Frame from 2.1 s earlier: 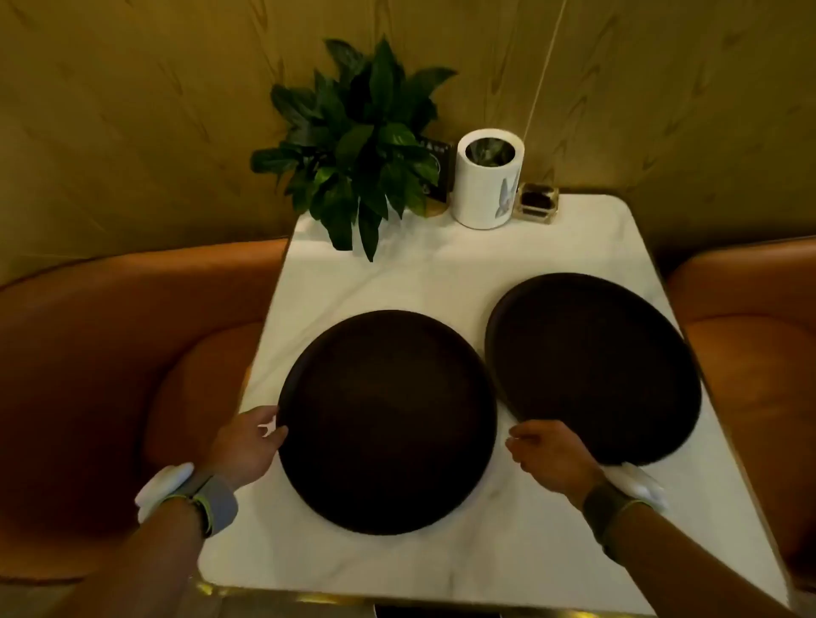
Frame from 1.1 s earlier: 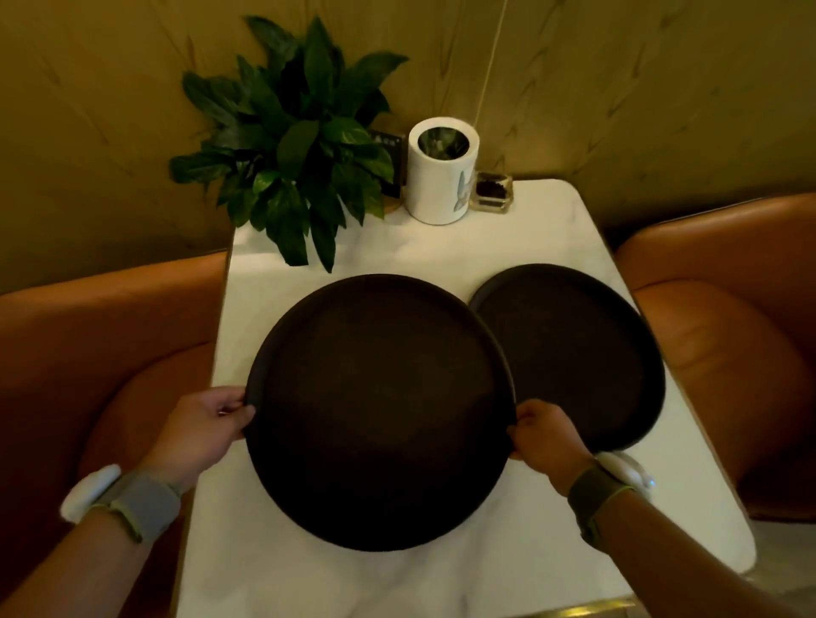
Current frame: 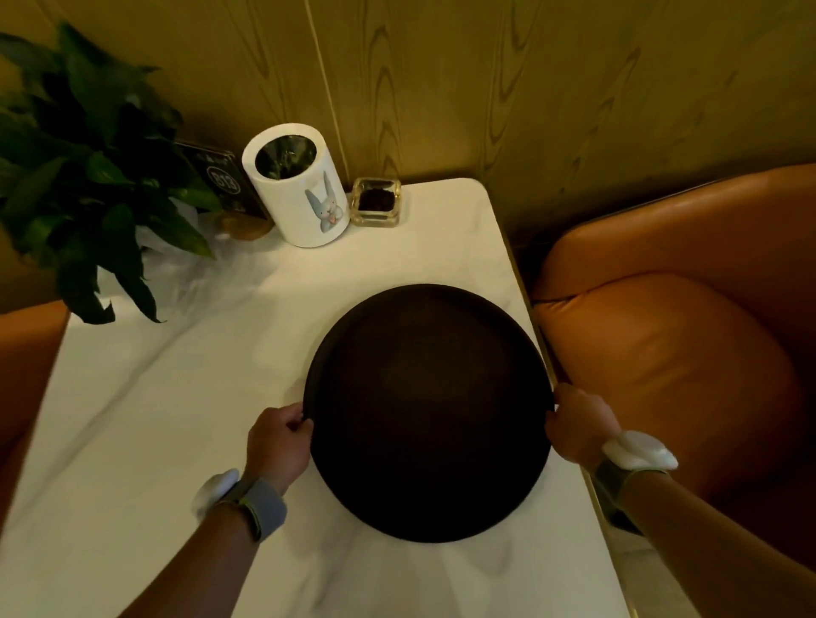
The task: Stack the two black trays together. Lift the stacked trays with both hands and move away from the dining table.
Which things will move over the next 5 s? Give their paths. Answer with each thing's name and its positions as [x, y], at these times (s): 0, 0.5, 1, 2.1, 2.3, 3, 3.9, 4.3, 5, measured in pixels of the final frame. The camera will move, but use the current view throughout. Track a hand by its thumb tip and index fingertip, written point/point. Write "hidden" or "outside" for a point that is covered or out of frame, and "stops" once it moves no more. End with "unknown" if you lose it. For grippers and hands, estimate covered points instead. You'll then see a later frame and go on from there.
round black tray: [428, 413] [426, 414] [403, 375] hidden hidden hidden hidden hidden hidden
left hand: [309, 422]/[319, 420] [314, 418]/[320, 412] [261, 394]/[271, 383] unknown
right hand: [556, 410]/[556, 410] [548, 412]/[540, 412] [544, 346]/[531, 346] unknown

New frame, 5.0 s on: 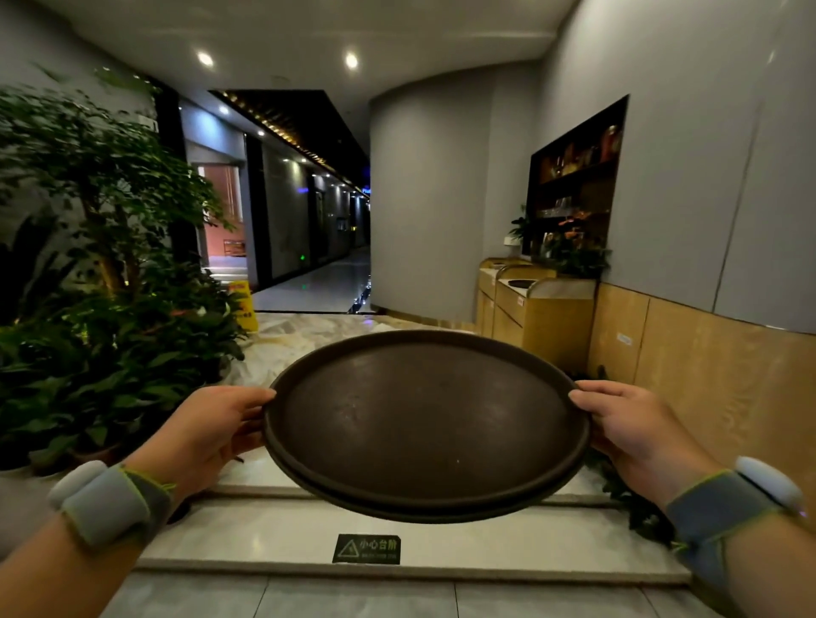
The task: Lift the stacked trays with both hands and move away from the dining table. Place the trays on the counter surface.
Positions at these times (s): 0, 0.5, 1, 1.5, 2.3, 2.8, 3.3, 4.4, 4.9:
round black tray: [426, 419] [409, 325] [428, 290] [413, 266] [427, 238] [416, 226] [420, 216] [488, 216] [516, 225]
round black tray: [426, 432] [408, 331] [428, 294] [413, 269] [427, 240] [416, 227] [420, 218] [488, 217] [515, 226]
left hand: [274, 391]/[289, 399] [328, 308]/[335, 312] [375, 283]/[379, 285] [374, 259]/[376, 259] [397, 231]/[399, 232] [390, 219]/[392, 219] [396, 210]/[397, 211] [477, 212]/[479, 212] [509, 222]/[512, 221]
right hand: [574, 393]/[564, 384] [486, 313]/[483, 308] [478, 281]/[474, 278] [448, 261]/[448, 259] [454, 234]/[456, 233] [442, 224]/[443, 223] [443, 213]/[444, 213] [503, 212]/[507, 212] [527, 220]/[533, 220]

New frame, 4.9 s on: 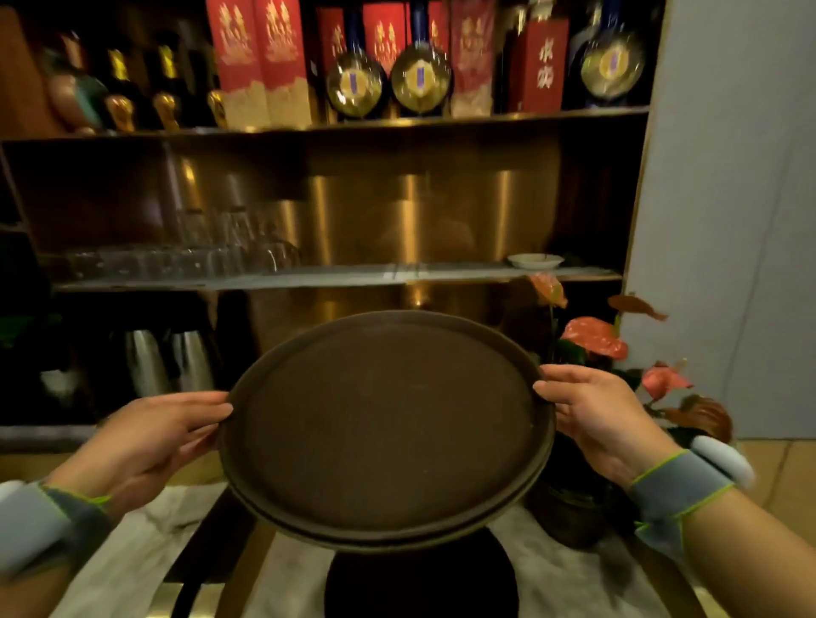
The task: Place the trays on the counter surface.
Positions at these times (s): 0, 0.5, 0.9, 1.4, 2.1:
round black tray: [386, 423] [402, 500] [416, 553] [418, 586] [415, 581]
round black tray: [386, 436] [400, 509] hidden hidden hidden
left hand: [229, 408]/[239, 391] [302, 477]/[307, 463] [325, 537]/[333, 525] [329, 578]/[331, 567] [330, 567]/[328, 565]
right hand: [535, 387]/[532, 367] [517, 498]/[507, 479] [522, 567]/[511, 542] [520, 609]/[506, 579] [495, 578]/[513, 570]

